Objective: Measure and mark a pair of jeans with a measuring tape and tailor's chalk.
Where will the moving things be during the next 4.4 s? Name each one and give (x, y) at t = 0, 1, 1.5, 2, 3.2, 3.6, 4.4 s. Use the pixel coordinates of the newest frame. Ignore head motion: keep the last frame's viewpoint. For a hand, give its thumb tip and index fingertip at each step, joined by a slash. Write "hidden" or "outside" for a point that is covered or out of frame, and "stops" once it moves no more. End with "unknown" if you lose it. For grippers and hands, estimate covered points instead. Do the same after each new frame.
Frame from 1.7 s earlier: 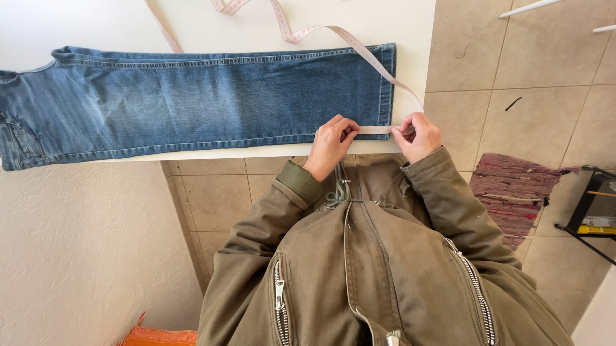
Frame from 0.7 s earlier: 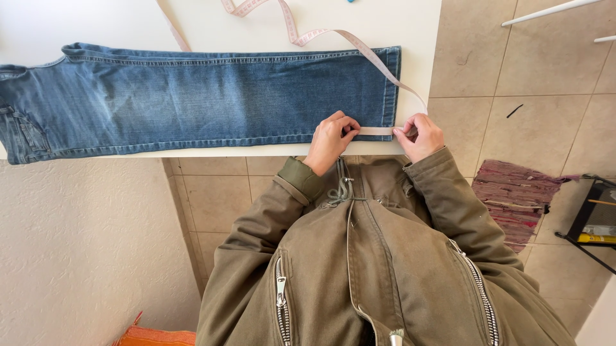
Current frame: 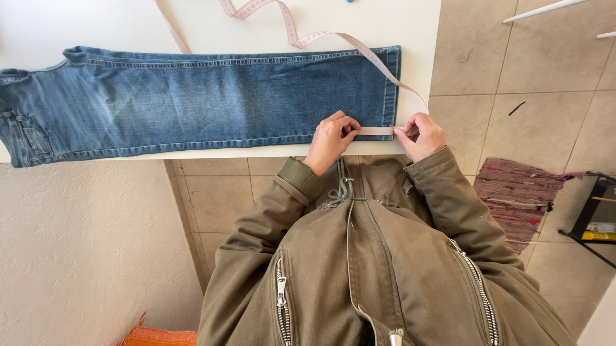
left hand: (356, 132)/(357, 128) (355, 133)/(357, 130) (342, 154)/(357, 125) (341, 154)/(357, 125) (342, 151)/(358, 127) (343, 151)/(359, 126) (374, 145)/(381, 117)
right hand: (395, 130)/(409, 129) (394, 130)/(409, 129) (395, 130)/(410, 129) (395, 130)/(409, 129) (395, 130)/(409, 129) (397, 129)/(409, 126) (414, 114)/(420, 114)

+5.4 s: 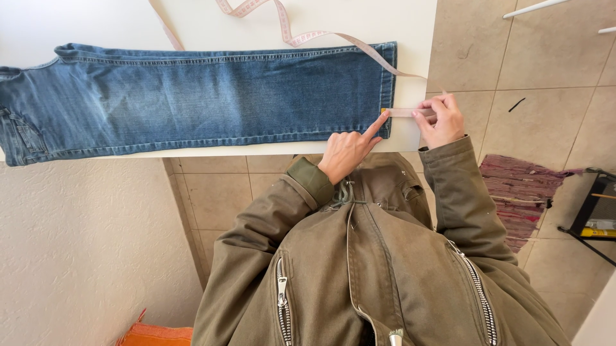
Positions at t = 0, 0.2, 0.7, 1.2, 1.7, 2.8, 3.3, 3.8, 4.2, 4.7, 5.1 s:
left hand: (380, 139)/(384, 108) (380, 138)/(385, 108) (377, 139)/(383, 110) (376, 139)/(382, 111) (376, 139)/(383, 111) (372, 135)/(383, 109) stops
right hand: (413, 112)/(419, 109) (400, 113)/(408, 107) (394, 110)/(405, 111) (395, 109)/(404, 110) (396, 110)/(405, 110) (398, 109)/(406, 110) (404, 109)/(408, 111) stops

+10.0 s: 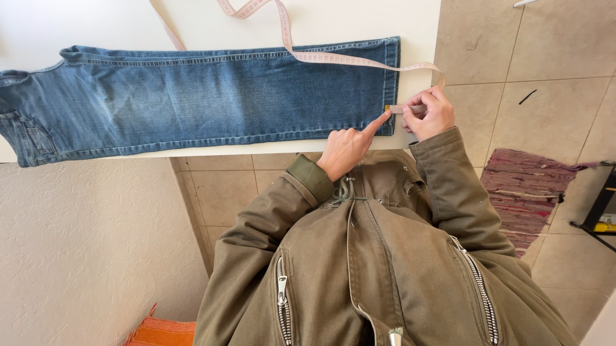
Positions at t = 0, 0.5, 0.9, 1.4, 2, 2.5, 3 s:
pink measuring tape: (293, 55) (293, 55) (293, 55) (293, 54) (287, 50) (261, 50) (261, 20)
left hand: (367, 135)/(384, 107) (367, 134)/(385, 107) (367, 134)/(385, 107) (366, 134)/(385, 105) (367, 135)/(378, 110) (260, 98)/(254, 67) (216, 27)/outside
right hand: (404, 107)/(410, 110) (405, 106)/(411, 110) (405, 106)/(411, 110) (405, 104)/(411, 109) (403, 109)/(409, 107) (302, 103)/(298, 96) (265, 82)/(260, 77)

